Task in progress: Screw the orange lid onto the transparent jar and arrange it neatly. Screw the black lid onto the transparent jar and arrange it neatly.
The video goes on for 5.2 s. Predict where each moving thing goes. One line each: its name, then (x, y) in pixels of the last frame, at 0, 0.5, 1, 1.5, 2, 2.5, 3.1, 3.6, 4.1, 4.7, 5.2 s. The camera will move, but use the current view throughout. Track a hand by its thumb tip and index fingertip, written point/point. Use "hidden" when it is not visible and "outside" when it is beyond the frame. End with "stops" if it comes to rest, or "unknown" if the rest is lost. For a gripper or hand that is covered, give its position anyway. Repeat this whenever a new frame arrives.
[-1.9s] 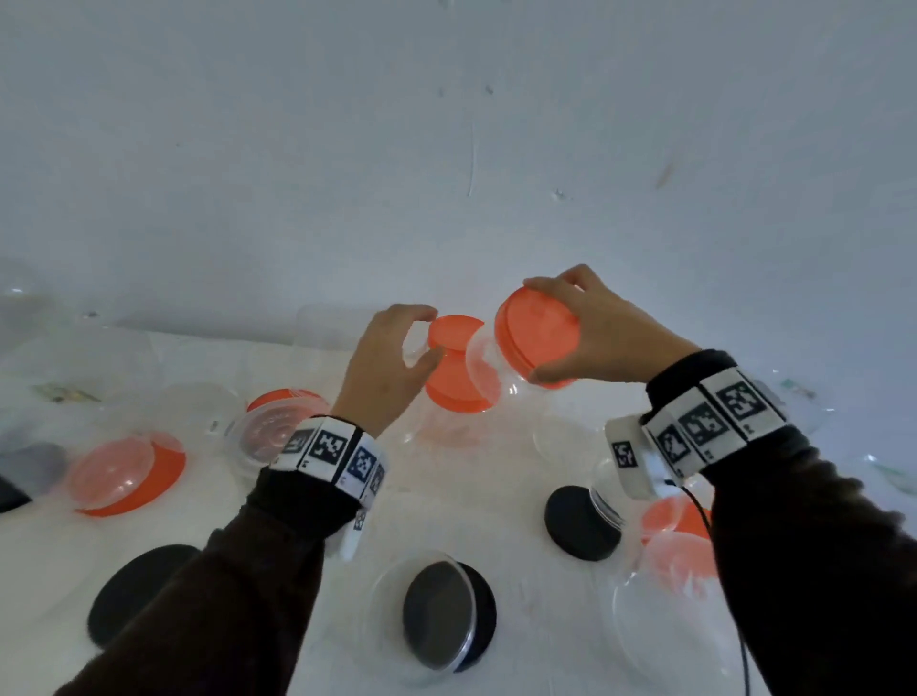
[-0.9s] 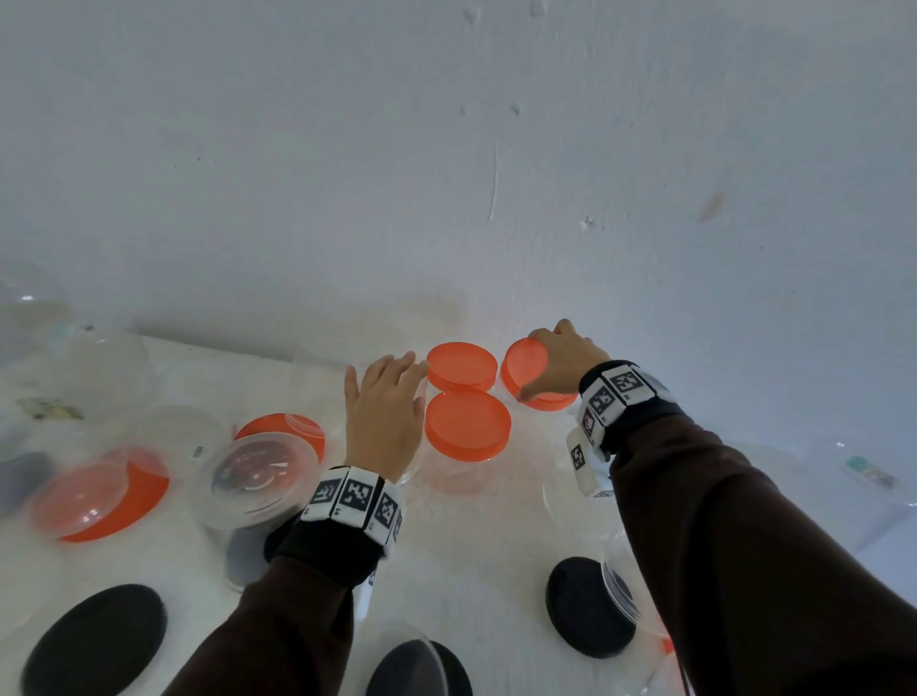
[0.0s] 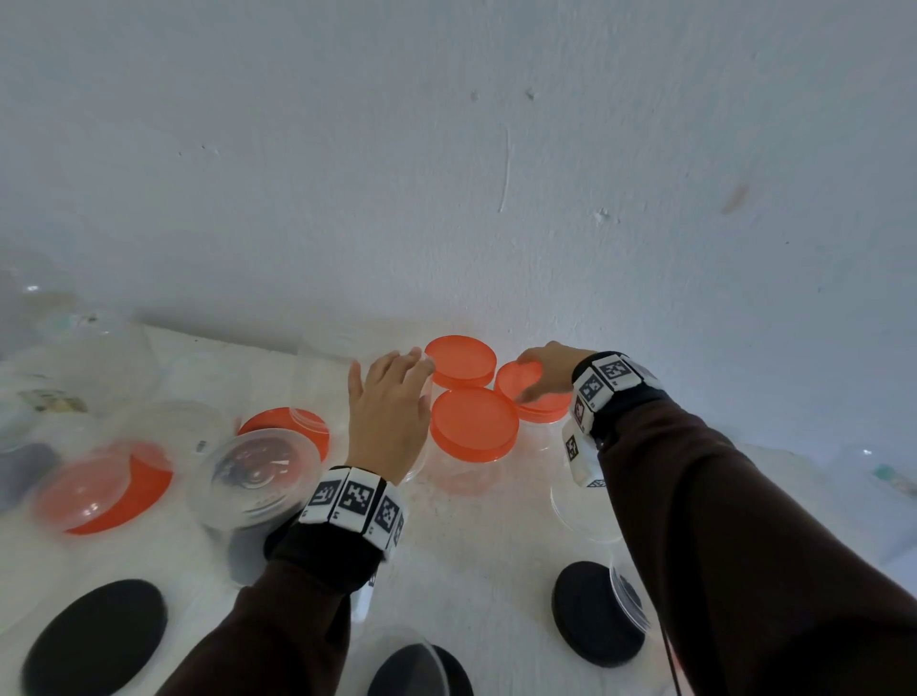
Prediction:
clear round lid: (397, 666) (397, 666) (397, 666) (397, 666) (395, 685) (401, 676) (443, 617) (425, 601) (145, 544) (103, 536) (194, 505)
wide transparent jar: (256, 499) (256, 499) (256, 499) (256, 499) (256, 499) (256, 499) (256, 499) (256, 499) (271, 500) (263, 481) (315, 530)
round transparent jar with white label: outside outside outside outside (481, 561) (477, 541) (476, 533) stops
round transparent jar: (632, 591) (632, 591) (632, 591) (632, 591) hidden hidden (650, 608) (590, 652) hidden hidden (438, 662)
left hand: (415, 401)/(427, 367) (423, 394)/(428, 354) (432, 397)/(433, 359) outside/(478, 631) outside/(443, 651) outside/(450, 638) outside/(516, 608) outside/(467, 583) outside/(87, 508) outside/(2, 504) (5, 658)/(108, 478)
right hand: (515, 400)/(520, 359) (575, 379)/(567, 334) outside/(625, 641) outside/(549, 611) (458, 599)/(448, 497) (496, 564)/(510, 463) (620, 613)/(631, 546) (560, 586)/(581, 502) (243, 544)/(265, 435) (202, 567)/(214, 409) (233, 627)/(346, 502)

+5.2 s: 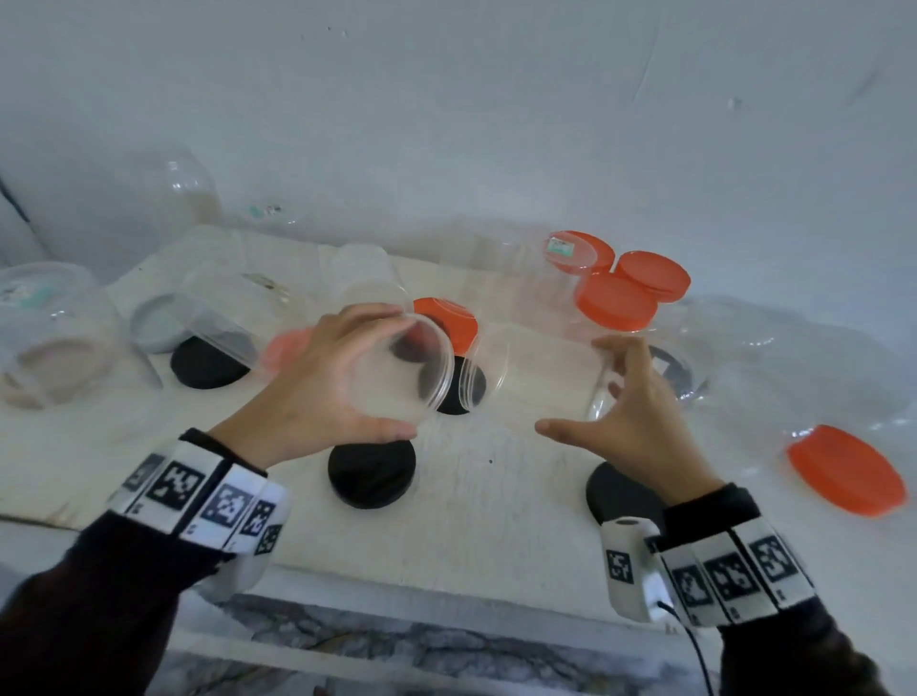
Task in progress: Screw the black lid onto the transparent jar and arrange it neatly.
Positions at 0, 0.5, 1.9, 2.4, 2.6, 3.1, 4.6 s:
clear round lid: (400, 372) (420, 362) (528, 406) (507, 392) (502, 402) (501, 406) (505, 386)
wide transparent jar: (534, 376) (526, 410) (524, 433) (503, 430) (498, 437) (497, 440) (505, 425)
left hand: (416, 436)/(421, 321) (438, 428)/(443, 315) (522, 447)/(554, 365) (500, 455)/(488, 346) (498, 453)/(493, 355) (496, 452)/(494, 358) (490, 438)/(491, 354)
right hand: (536, 427)/(589, 343) (516, 476)/(558, 378) (505, 471)/(535, 395) (538, 438)/(517, 334) (517, 447)/(448, 359) (506, 451)/(445, 367) (489, 432)/(479, 330)

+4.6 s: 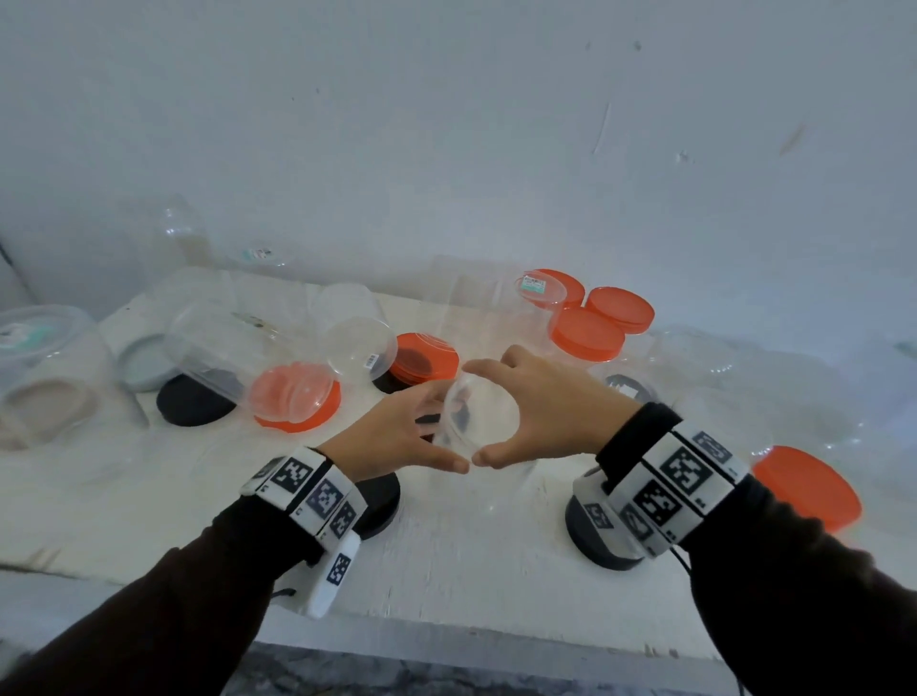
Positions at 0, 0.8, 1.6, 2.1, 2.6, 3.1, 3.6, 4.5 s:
clear round lid: (483, 413) (587, 166) (508, 231) (498, 260) stops
wide transparent jar: (484, 451) (544, 182) (500, 260) (489, 287) stops
tall transparent jar with sticker: (530, 319) (530, 319) (530, 319) (530, 319) (530, 319) (530, 319) (527, 327) (492, 370)
left hand: (471, 464)/(471, 384) (403, 320)/(379, 286) (403, 319)/(377, 305) (403, 320)/(377, 307) (392, 326)/(375, 298) (395, 324)/(376, 297) (391, 306)/(382, 282) (373, 540)/(407, 467)
right hand: (469, 457)/(458, 361) (561, 196)/(585, 115) (508, 251)/(496, 208) (501, 277)/(485, 245) (534, 202)/(522, 180) (531, 314)/(507, 255) (522, 326)/(498, 270) (503, 403)/(519, 328)

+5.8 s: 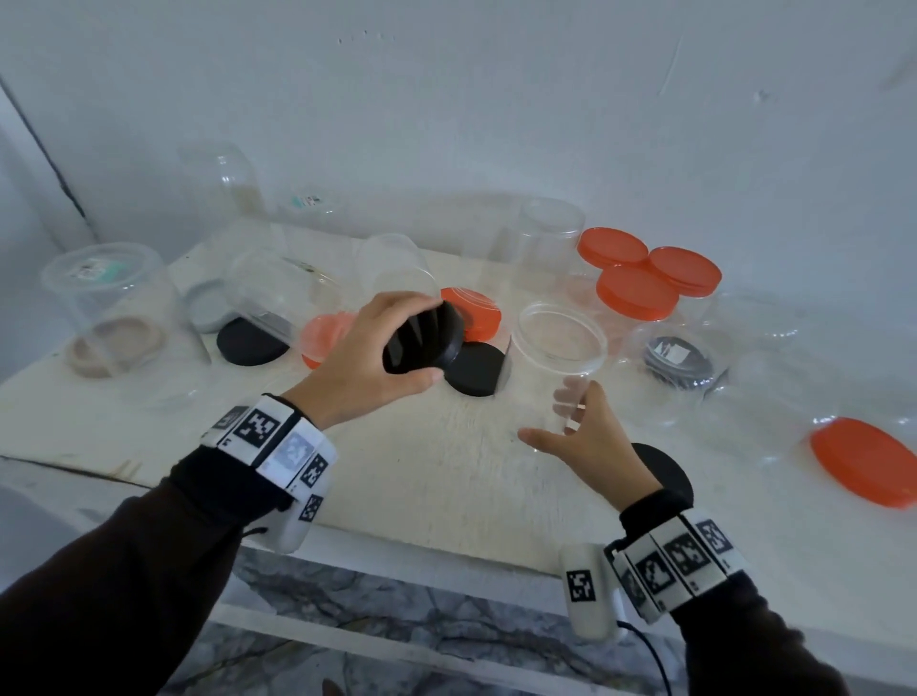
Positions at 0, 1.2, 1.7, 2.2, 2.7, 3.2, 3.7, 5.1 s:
tall transparent jar with sticker: (556, 380) (522, 391) (516, 396) (515, 396) (512, 395) (512, 396) (511, 397) (511, 413)
glossy black lid: (424, 339) (533, 331) (531, 332) (531, 336) (526, 339) (526, 339) (523, 340) (519, 354)
left hand: (440, 370)/(445, 300) (550, 383)/(532, 271) (542, 390)/(525, 308) (537, 390)/(528, 317) (538, 388)/(529, 315) (542, 387)/(536, 319) (537, 387)/(540, 322) (533, 398)/(544, 338)
right hand: (517, 428)/(559, 378) (544, 404)/(575, 342) (525, 363)/(487, 279) (546, 366)/(474, 307) (539, 367)/(473, 310) (526, 371)/(477, 307) (514, 371)/(478, 308) (504, 391)/(466, 321)

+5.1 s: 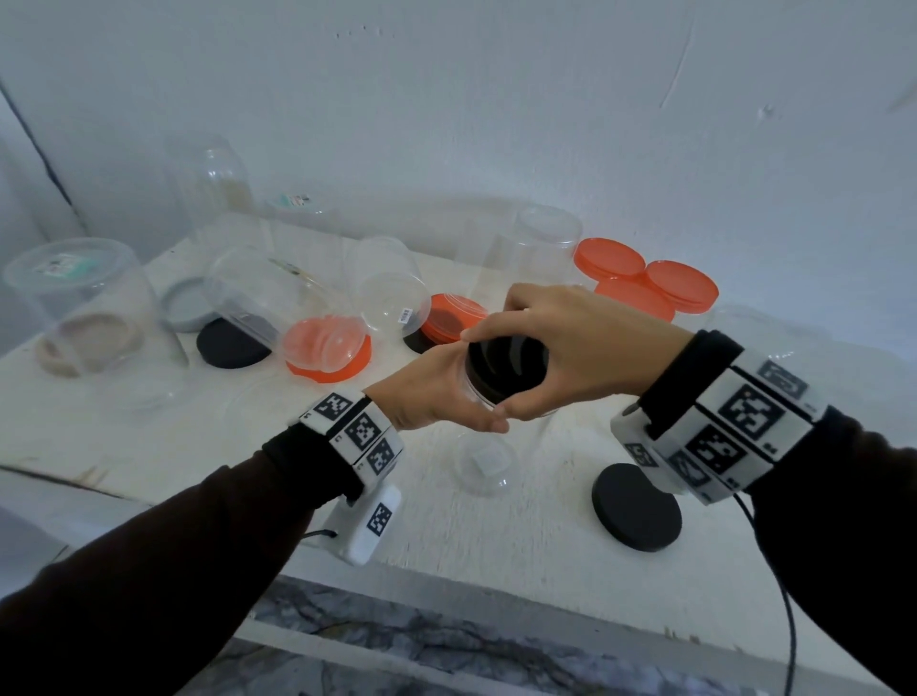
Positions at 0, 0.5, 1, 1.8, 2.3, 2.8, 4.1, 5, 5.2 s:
tall transparent jar with sticker: (496, 433) (497, 440) (493, 445) (497, 446) (497, 452) (497, 457) (498, 464) stops
glossy black lid: (509, 367) (508, 373) (506, 377) (513, 380) (512, 381) (511, 385) (513, 392) stops
left hand: (518, 419)/(533, 355) (518, 433)/(523, 353) (514, 434)/(531, 361) (522, 436)/(528, 353) (520, 443)/(529, 361) (522, 447)/(528, 368) (525, 459)/(532, 372) (521, 466)/(526, 372) (527, 463)/(534, 372)
right hand: (489, 411)/(453, 335) (465, 398)/(470, 333) (494, 437)/(450, 353) (523, 433)/(453, 356) (471, 413)/(483, 344) (472, 419)/(488, 358) (472, 427)/(483, 360) (507, 459)/(455, 377) (459, 418)/(500, 358)

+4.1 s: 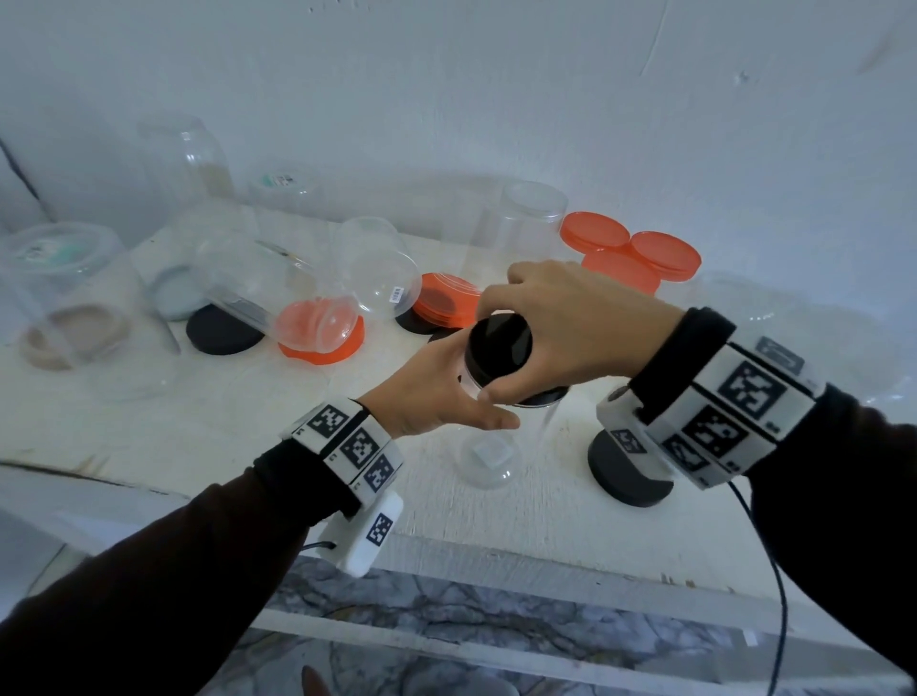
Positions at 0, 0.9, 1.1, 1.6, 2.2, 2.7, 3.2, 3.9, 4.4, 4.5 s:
tall transparent jar with sticker: (499, 426) (496, 429) (500, 428) (499, 431) (499, 434) (501, 433) (510, 428) (833, 207) (790, 224) (769, 233)
glossy black lid: (510, 356) (510, 361) (514, 360) (510, 362) (513, 367) (516, 367) (532, 363) (915, 181) (825, 197) (800, 205)
left hand: (524, 418)/(527, 338) (521, 427)/(521, 337) (527, 422)/(529, 337) (529, 424)/(525, 340) (528, 431)/(526, 344) (526, 431)/(527, 349) (544, 423)/(544, 335) (680, 287)/(680, 270) (712, 323)/(680, 315) (711, 324)/(679, 315)
right hand: (473, 390)/(479, 327) (508, 418)/(453, 344) (459, 382)/(495, 325) (474, 391)/(470, 325) (495, 414)/(461, 331) (499, 418)/(455, 337) (515, 403)/(484, 324) (872, 201)/outside (801, 215)/(822, 172) (781, 222)/(795, 186)

